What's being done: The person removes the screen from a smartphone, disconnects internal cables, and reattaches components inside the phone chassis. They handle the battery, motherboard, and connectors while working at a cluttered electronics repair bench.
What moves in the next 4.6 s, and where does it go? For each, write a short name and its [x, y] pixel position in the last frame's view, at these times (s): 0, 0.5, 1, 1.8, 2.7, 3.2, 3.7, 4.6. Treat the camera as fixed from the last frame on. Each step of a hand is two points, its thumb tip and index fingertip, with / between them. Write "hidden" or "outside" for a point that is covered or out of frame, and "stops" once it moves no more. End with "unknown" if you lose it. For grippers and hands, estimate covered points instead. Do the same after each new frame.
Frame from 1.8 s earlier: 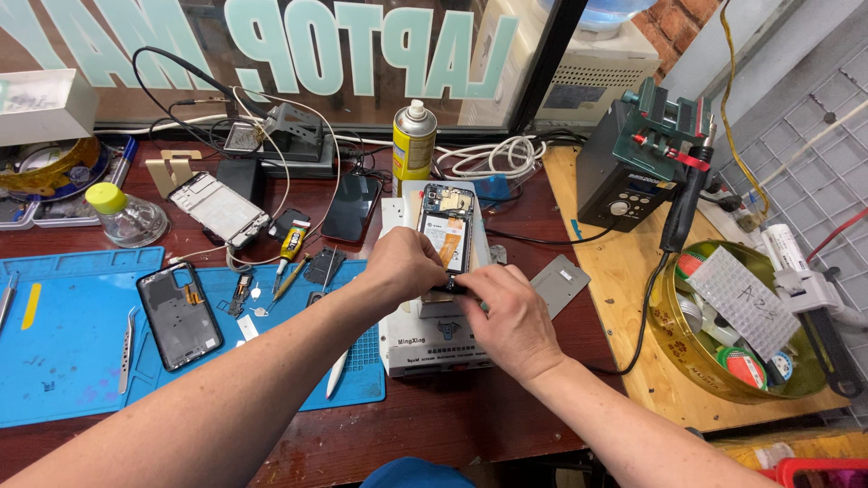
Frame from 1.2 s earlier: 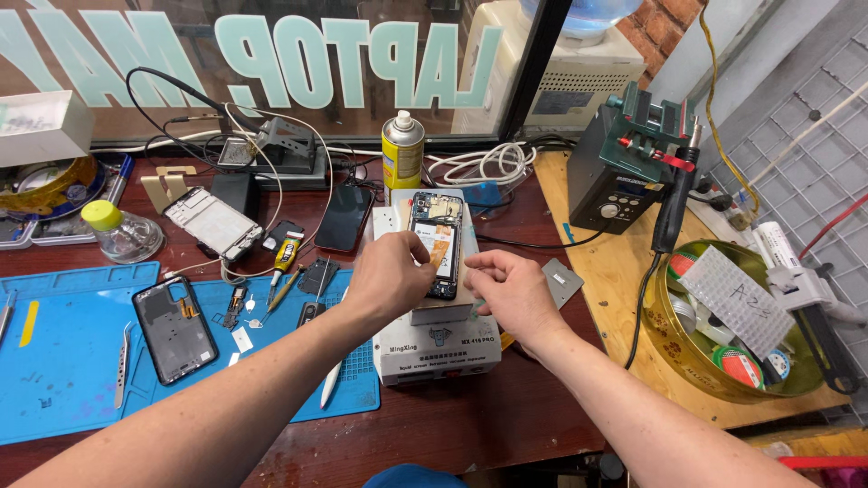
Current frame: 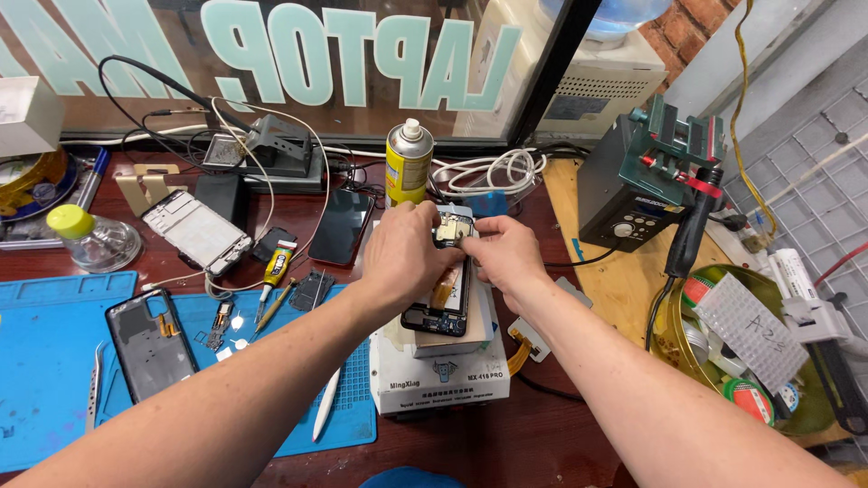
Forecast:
left hand: [456, 255]/[433, 230] [447, 243]/[434, 207] [457, 262]/[406, 187] [456, 262]/[402, 186] [457, 264]/[402, 190] stops
right hand: [463, 242]/[473, 229] [465, 243]/[475, 226] [470, 238]/[474, 221] [465, 239]/[473, 217] [465, 235]/[471, 219] [462, 238]/[472, 218] [462, 240]/[471, 219] [452, 239]/[462, 215]

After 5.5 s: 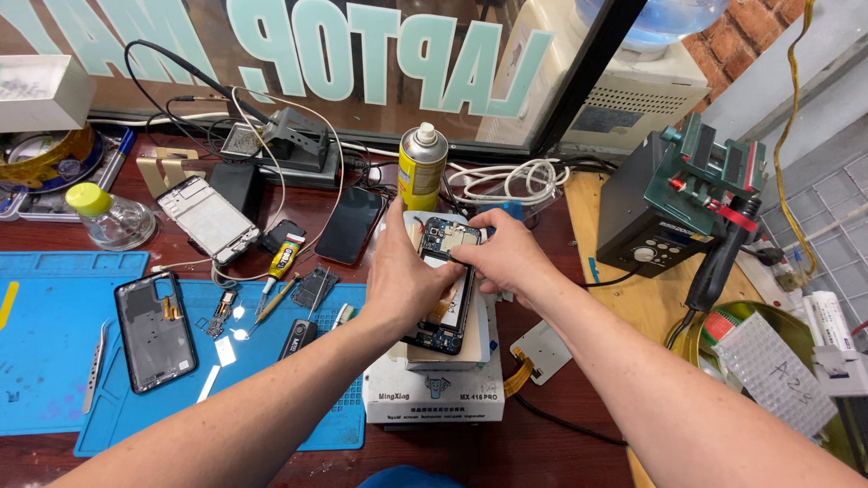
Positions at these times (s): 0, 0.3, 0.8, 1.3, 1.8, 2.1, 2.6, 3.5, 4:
left hand: [458, 269]/[400, 198] [454, 268]/[431, 231] [476, 302]/[459, 254] [431, 266]/[414, 248] [434, 272]/[431, 253] [434, 272]/[432, 255] [433, 272]/[431, 259] [458, 289]/[459, 267] [457, 288]/[457, 263]
right hand: [454, 256]/[470, 228] [487, 232]/[483, 229] [470, 254]/[481, 233] [463, 256]/[467, 254] [463, 255]/[463, 261] [466, 257]/[467, 263] [471, 250]/[478, 253] stops

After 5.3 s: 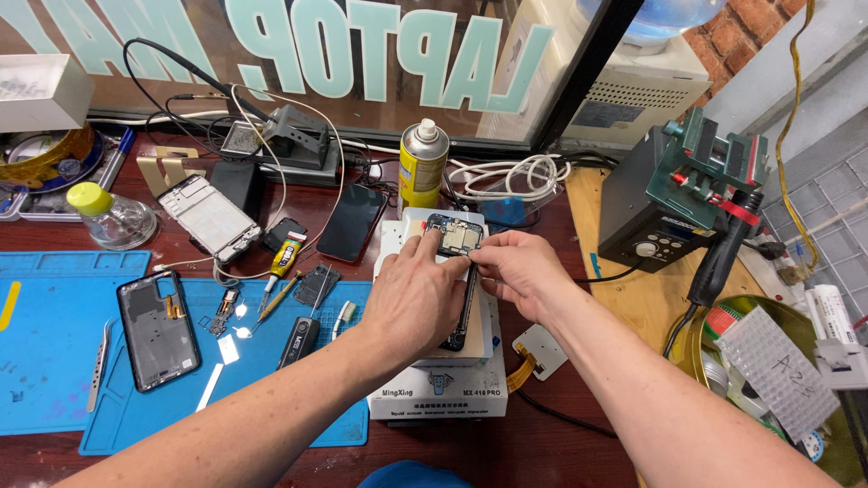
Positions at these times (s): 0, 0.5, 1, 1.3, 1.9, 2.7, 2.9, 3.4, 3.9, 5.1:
left hand: [459, 284]/[464, 259] [459, 284]/[461, 264] [459, 285]/[463, 257] [460, 284]/[466, 256] [460, 285]/[466, 256] [461, 286]/[465, 257] [461, 285]/[467, 257] [459, 282]/[459, 253] [449, 248]/[432, 248] [435, 278]/[422, 278]
right hand: [473, 253]/[479, 248] [482, 257]/[475, 246] [475, 259]/[473, 253] [479, 256]/[475, 250] [475, 252]/[478, 250] [473, 251]/[478, 250] [469, 244]/[482, 245] [465, 238]/[481, 237] [465, 250]/[483, 226] [467, 249]/[485, 221]

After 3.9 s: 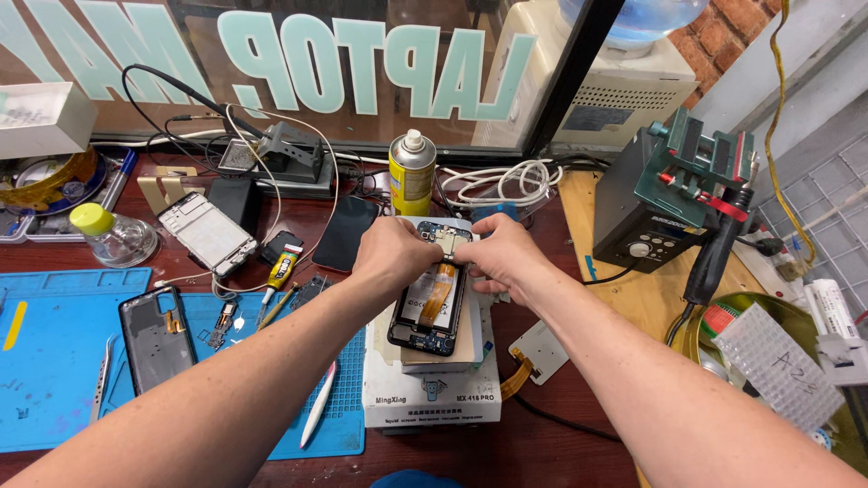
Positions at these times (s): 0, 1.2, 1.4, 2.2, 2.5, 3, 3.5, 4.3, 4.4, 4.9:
small black phone speaker module: [222, 324] [222, 324] [222, 324] [222, 324] [222, 324] [201, 328] [304, 279] [421, 335] stops
left hand: [437, 255]/[421, 255] [424, 285]/[412, 286] [435, 333]/[420, 325] [251, 298]/[256, 300] [197, 330]/[195, 325] [205, 321]/[204, 317] [285, 282]/[291, 274] [395, 328]/[397, 321] [398, 330]/[396, 325] [399, 315]/[393, 319]
right hand: [454, 256]/[472, 232] [455, 255]/[474, 227] [456, 264]/[477, 225] [411, 235]/[410, 233] [353, 255]/[350, 243] [296, 265]/[299, 252] [316, 274]/[319, 287] [439, 332]/[440, 326] [436, 339]/[438, 333] [440, 331]/[443, 334]

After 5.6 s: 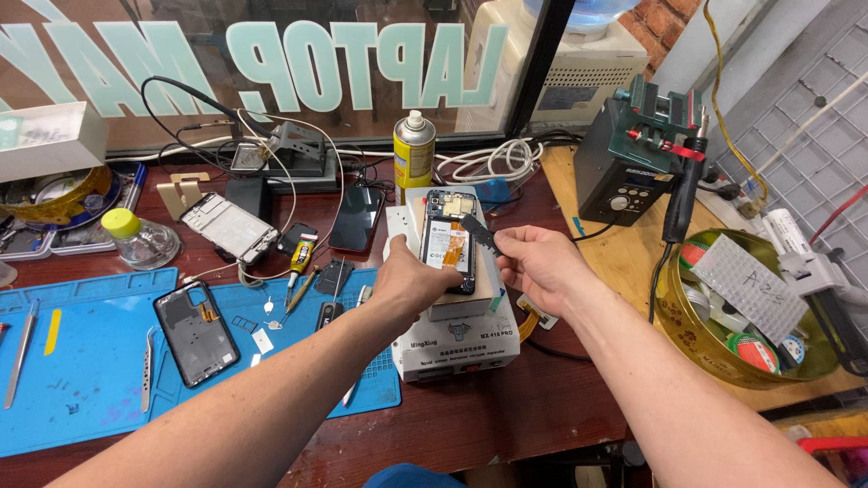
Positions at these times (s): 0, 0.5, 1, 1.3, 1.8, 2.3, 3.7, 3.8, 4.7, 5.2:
opened smartphone chassis with battery: [449, 243] [449, 241] [445, 241] [446, 242] [446, 242] [445, 242] [443, 237] [444, 233] [428, 169] [428, 171]
small black phone speaker module: [480, 235] [454, 258] [444, 280] [444, 282] [444, 282] [444, 283] [439, 275] [443, 270] [442, 236] [440, 234]
translucent plastic sheet: hidden hidden hidden hidden hidden hidden [430, 237] [430, 234] [390, 160] [355, 221]
left hand: [462, 280]/[407, 249] [408, 269]/[401, 265] [424, 271]/[421, 271] [423, 274]/[420, 272] [424, 275]/[417, 275] [428, 271]/[419, 277] [434, 264]/[430, 273] [434, 261]/[434, 268] [444, 225]/[450, 212] [444, 221]/[442, 199]
right hand: [501, 237]/[497, 239] [475, 261]/[473, 260] [460, 278]/[461, 274] [461, 280]/[466, 276] [459, 281]/[468, 276] [464, 275]/[470, 276] [475, 265]/[472, 274] [481, 257]/[467, 267] [471, 223]/[468, 219] [474, 220]/[466, 215]

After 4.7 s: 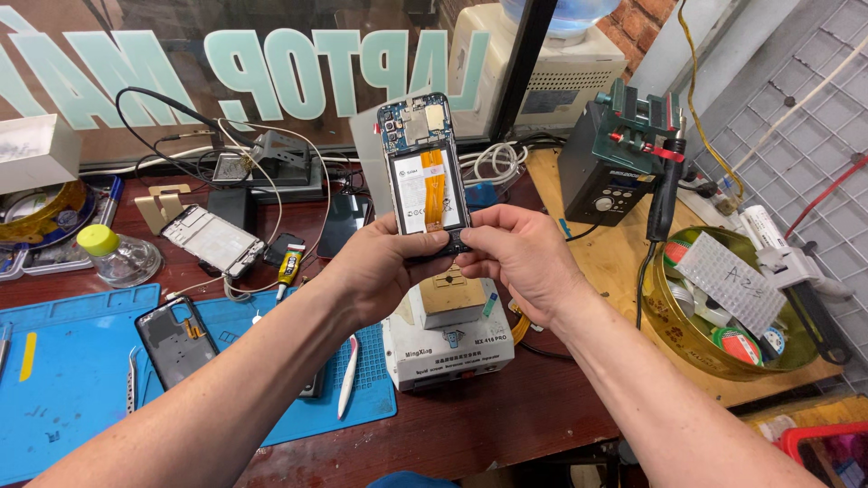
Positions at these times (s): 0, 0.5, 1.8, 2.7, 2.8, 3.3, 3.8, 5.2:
opened smartphone chassis with battery: [423, 178] [423, 180] [429, 229] [260, 230] [245, 232] [228, 210] [323, 180] [453, 242]
small black phone speaker module: [438, 244] [436, 242] [442, 277] [292, 269] [275, 269] [255, 245] [343, 226] [460, 281]
translucent plastic sheet: [384, 169] [350, 231] [350, 231] [330, 231] [332, 232] [321, 219] [427, 256] [455, 266]
left hand: [440, 233]/[446, 220] [440, 229]/[437, 207] [440, 269]/[440, 259] [284, 265]/[278, 242] [268, 268]/[260, 245] [238, 242]/[242, 225] [325, 221]/[335, 196] [442, 274]/[435, 259]
right hand: [468, 231]/[464, 226] [471, 228]/[462, 223] [465, 266]/[463, 266] [346, 263]/[336, 254] [351, 277]/[345, 271] [331, 233]/[343, 235] [447, 218]/[448, 198] [483, 275]/[482, 277]

